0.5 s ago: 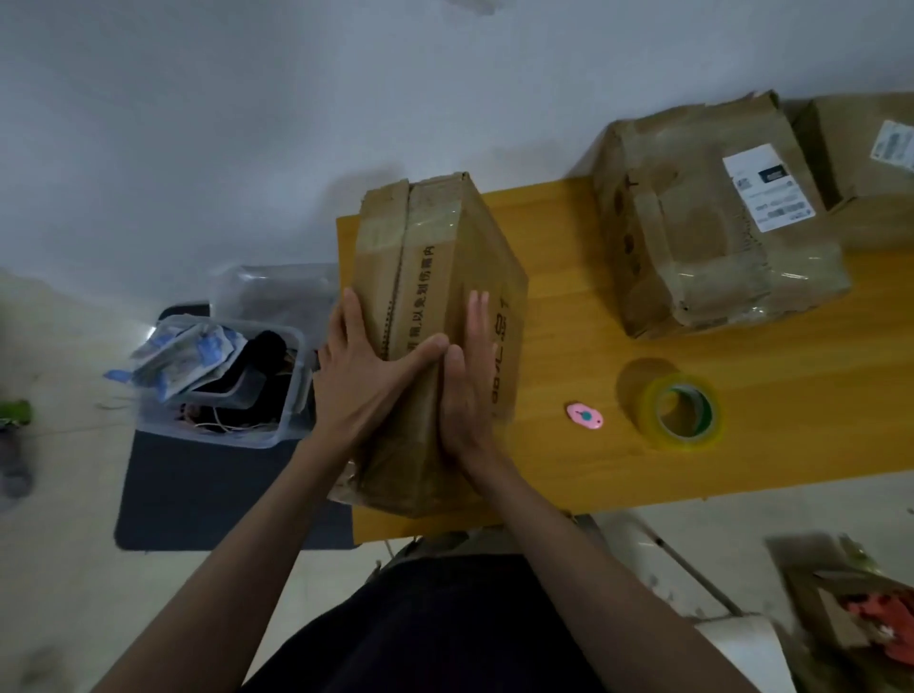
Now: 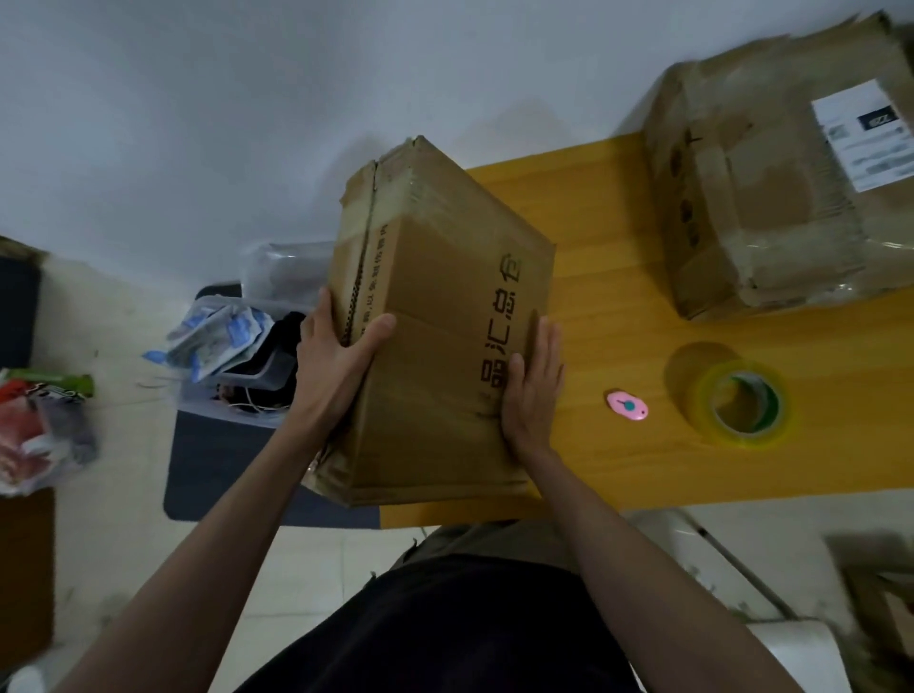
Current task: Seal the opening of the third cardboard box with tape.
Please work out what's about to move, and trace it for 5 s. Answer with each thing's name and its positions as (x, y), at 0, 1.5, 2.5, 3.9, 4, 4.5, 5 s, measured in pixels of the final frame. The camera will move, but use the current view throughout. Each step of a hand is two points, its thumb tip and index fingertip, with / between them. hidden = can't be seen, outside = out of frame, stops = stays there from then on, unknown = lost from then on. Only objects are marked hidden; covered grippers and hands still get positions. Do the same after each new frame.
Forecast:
cardboard box with printed Chinese characters: (436, 329) (538, 305) (537, 307) (438, 346) (431, 348) (494, 298) (558, 212)
left hand: (390, 314)/(327, 283) (553, 107)/(544, 37) (572, 146)/(580, 76) (328, 261)/(341, 290) (318, 271)/(326, 298) (369, 248)/(401, 289) (492, 243)/(483, 231)
right hand: (519, 352)/(542, 323) (482, 337)/(560, 260) (485, 330)/(547, 266) (453, 324)/(455, 292) (478, 340)/(505, 310) (573, 317)/(592, 324) (653, 257)/(666, 232)

